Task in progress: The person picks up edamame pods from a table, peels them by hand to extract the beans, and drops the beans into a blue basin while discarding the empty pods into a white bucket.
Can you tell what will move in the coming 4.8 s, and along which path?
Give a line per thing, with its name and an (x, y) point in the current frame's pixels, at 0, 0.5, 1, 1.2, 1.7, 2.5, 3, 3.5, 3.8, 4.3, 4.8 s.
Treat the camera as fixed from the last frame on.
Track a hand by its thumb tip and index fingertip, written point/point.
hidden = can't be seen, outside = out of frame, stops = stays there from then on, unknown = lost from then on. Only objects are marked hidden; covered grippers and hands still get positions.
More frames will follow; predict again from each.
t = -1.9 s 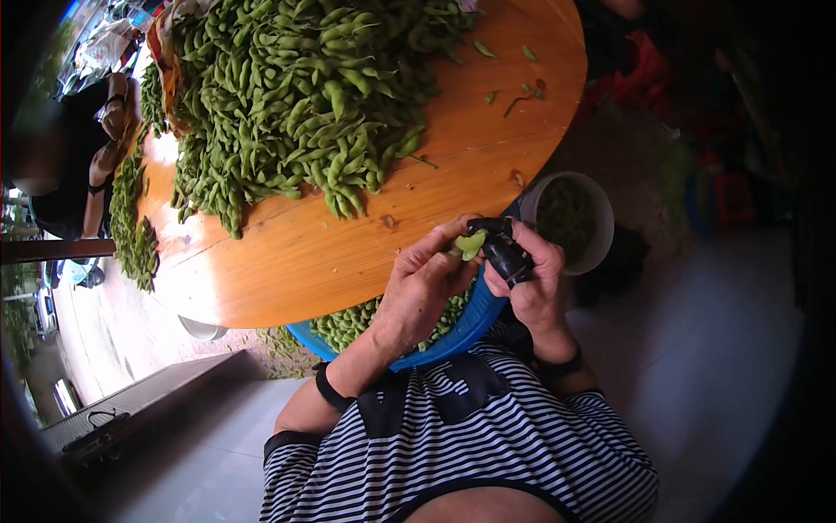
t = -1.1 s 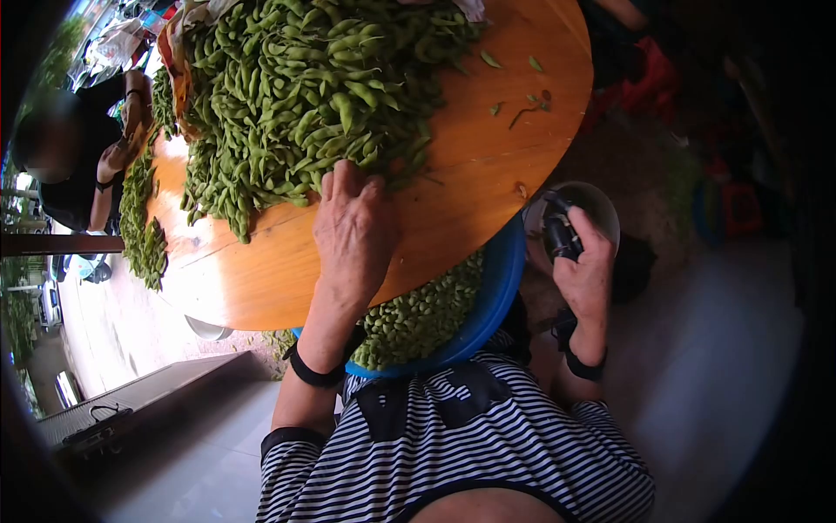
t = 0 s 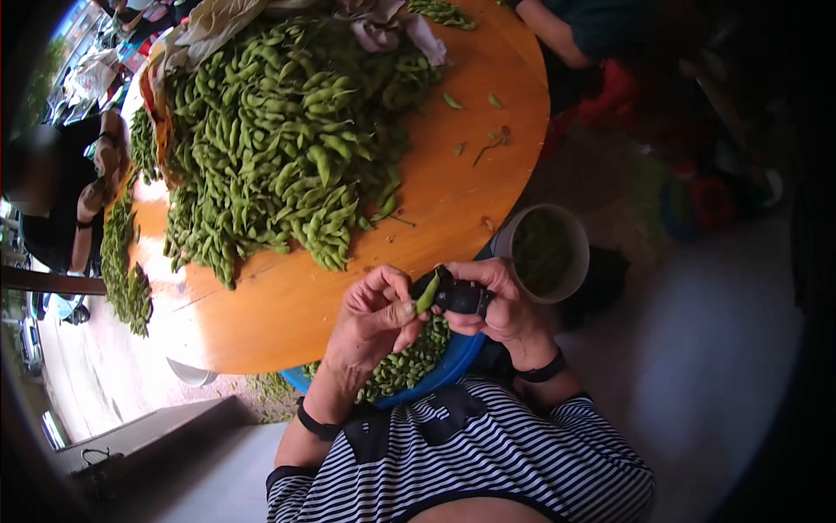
green edamame pod: (427, 293) (420, 290) (399, 291) (394, 283) (400, 279) (412, 288) (402, 291) hidden hidden hidden hidden
thin green stem: (404, 221) (404, 221) (404, 221) (404, 221) (404, 221) (404, 221) (404, 221) (404, 221) (419, 230) (446, 245) (550, 202)
green edamame pod: (387, 208) (387, 208) (387, 208) (387, 208) (387, 208) (387, 208) (387, 208) (387, 208) (393, 212) (405, 218) (415, 224)
left hand: (411, 306)/(406, 293) (420, 300)/(411, 282) (390, 296)/(405, 280) (388, 285)/(404, 268) (399, 285)/(420, 262) (391, 275)/(410, 274) (407, 290)/(418, 274) (434, 349)/(454, 338) (365, 239)/(371, 221) (411, 239)/(408, 223) (405, 237)/(408, 219)
right hand: (467, 300)/(453, 307) (451, 315)/(437, 299) (435, 316)/(422, 298) (419, 313)/(413, 287) (414, 316)/(415, 282) (439, 298)/(435, 302) (435, 309)/(431, 283) (572, 254)/(571, 231) (428, 242)/(413, 220) (451, 256)/(433, 212) (559, 223)/(561, 188)

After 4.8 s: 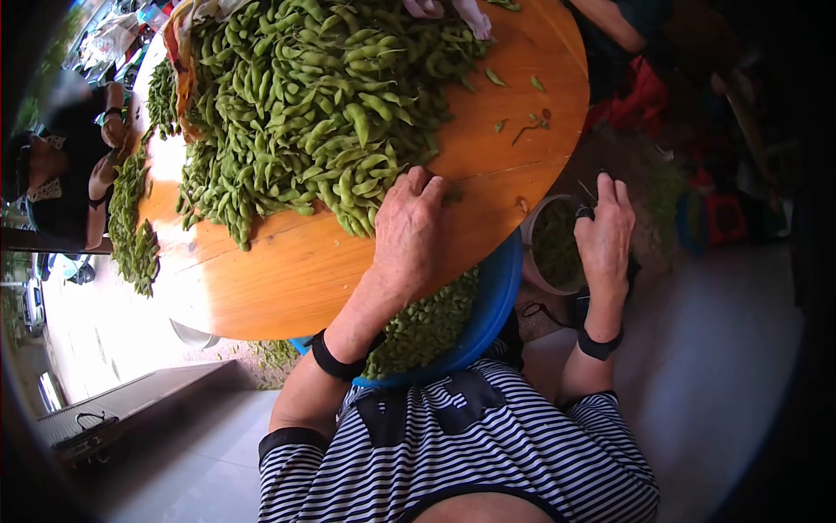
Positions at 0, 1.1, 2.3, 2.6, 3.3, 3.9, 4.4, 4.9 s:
green edamame pod: (449, 196) (476, 271) (555, 254) hidden hidden hidden hidden hidden
green edamame pod: hidden hidden hidden hidden (447, 246) (448, 268) (443, 272) (445, 284)
left hand: (439, 208)/(444, 190) (456, 270)/(457, 262) (444, 294)/(467, 282) (417, 170)/(422, 154) (439, 249)/(442, 250) (425, 264)/(439, 274) (432, 267)/(442, 285) (453, 286)/(445, 304)
right hand: (593, 213)/(599, 179) (508, 295)/(498, 271) (577, 271)/(576, 255) (590, 253)/(587, 227) (486, 270)/(464, 267) (490, 277)/(462, 275) (476, 296)/(470, 276) (467, 280)/(459, 257)

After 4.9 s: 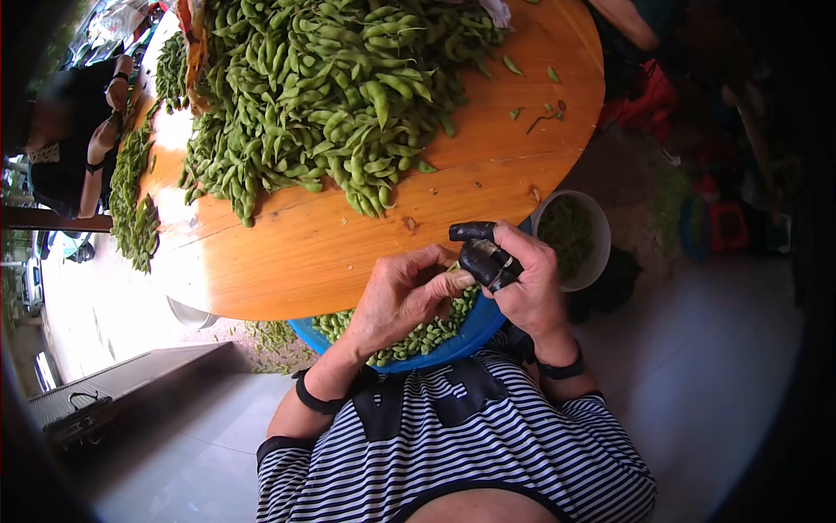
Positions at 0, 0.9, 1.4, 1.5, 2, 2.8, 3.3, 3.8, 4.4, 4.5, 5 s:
green edamame pod: hidden hidden hidden hidden hidden hidden (427, 232) (441, 242) (446, 247) (446, 249) (456, 257)
left hand: (464, 271)/(455, 289) (453, 269)/(457, 288) (455, 268)/(459, 285) (454, 268)/(461, 283) (451, 281)/(467, 272) (384, 202)/(373, 188) (430, 248)/(420, 241) (413, 255)/(428, 239) (430, 259)/(428, 249) (429, 261)/(425, 251) (449, 270)/(431, 253)
right hand: (479, 265)/(471, 240) (497, 264)/(458, 235) (483, 267)/(464, 235) (489, 263)/(460, 226) (483, 278)/(476, 244) (621, 241)/(625, 209) (487, 254)/(460, 245) (470, 275)/(456, 261) (480, 273)/(472, 270) (479, 277)/(473, 272) (490, 273)/(470, 269)

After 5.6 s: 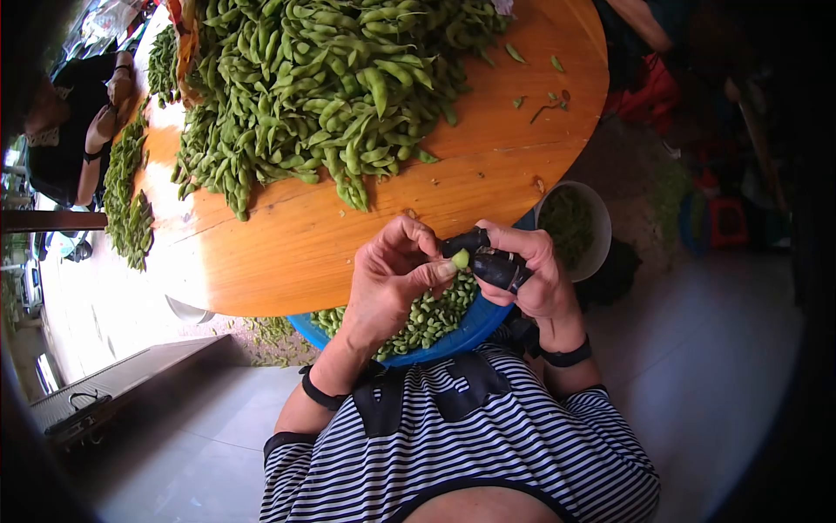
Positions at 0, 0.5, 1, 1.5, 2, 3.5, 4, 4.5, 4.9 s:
green edamame pod: (460, 259) (464, 254) (519, 258) hidden hidden hidden hidden hidden hidden
green edamame pod: hidden hidden hidden hidden (446, 218) (466, 252) (468, 223) (461, 238) (461, 241)
left hand: (448, 261)/(431, 250) (455, 263)/(438, 252) (454, 288)/(473, 259) (407, 168)/(399, 162) (437, 231)/(438, 227) (449, 273)/(454, 262) (450, 240)/(435, 238) (435, 239)/(429, 227) (442, 263)/(441, 233)
right hand: (491, 264)/(478, 270) (489, 285)/(477, 251) (553, 280)/(544, 253) (583, 253)/(576, 223) (486, 245)/(470, 244) (514, 282)/(496, 253) (484, 271)/(464, 258) (485, 265)/(472, 269) (481, 280)/(475, 268)

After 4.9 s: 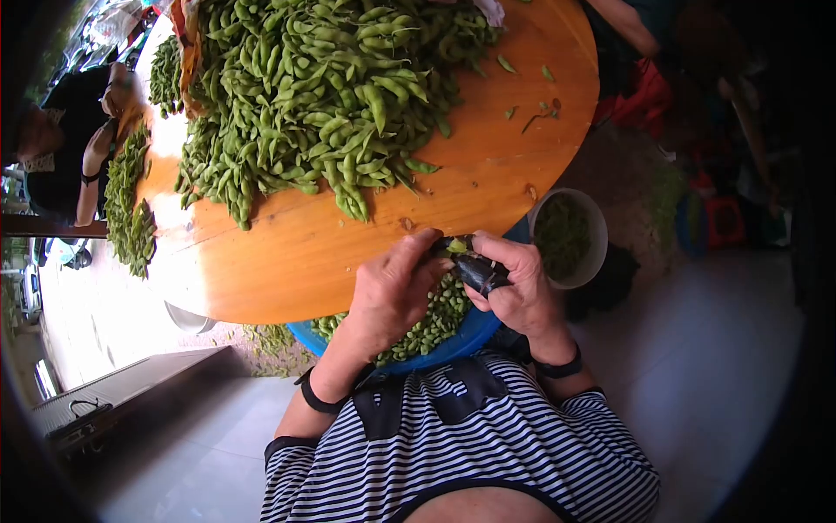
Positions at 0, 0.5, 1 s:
green edamame pod: (456, 247) (444, 260) hidden
left hand: (439, 269)/(437, 240) (436, 273)/(440, 233) (393, 199)/(406, 165)
right hand: (477, 285)/(471, 273) (471, 283)/(464, 263) (604, 256)/(608, 219)

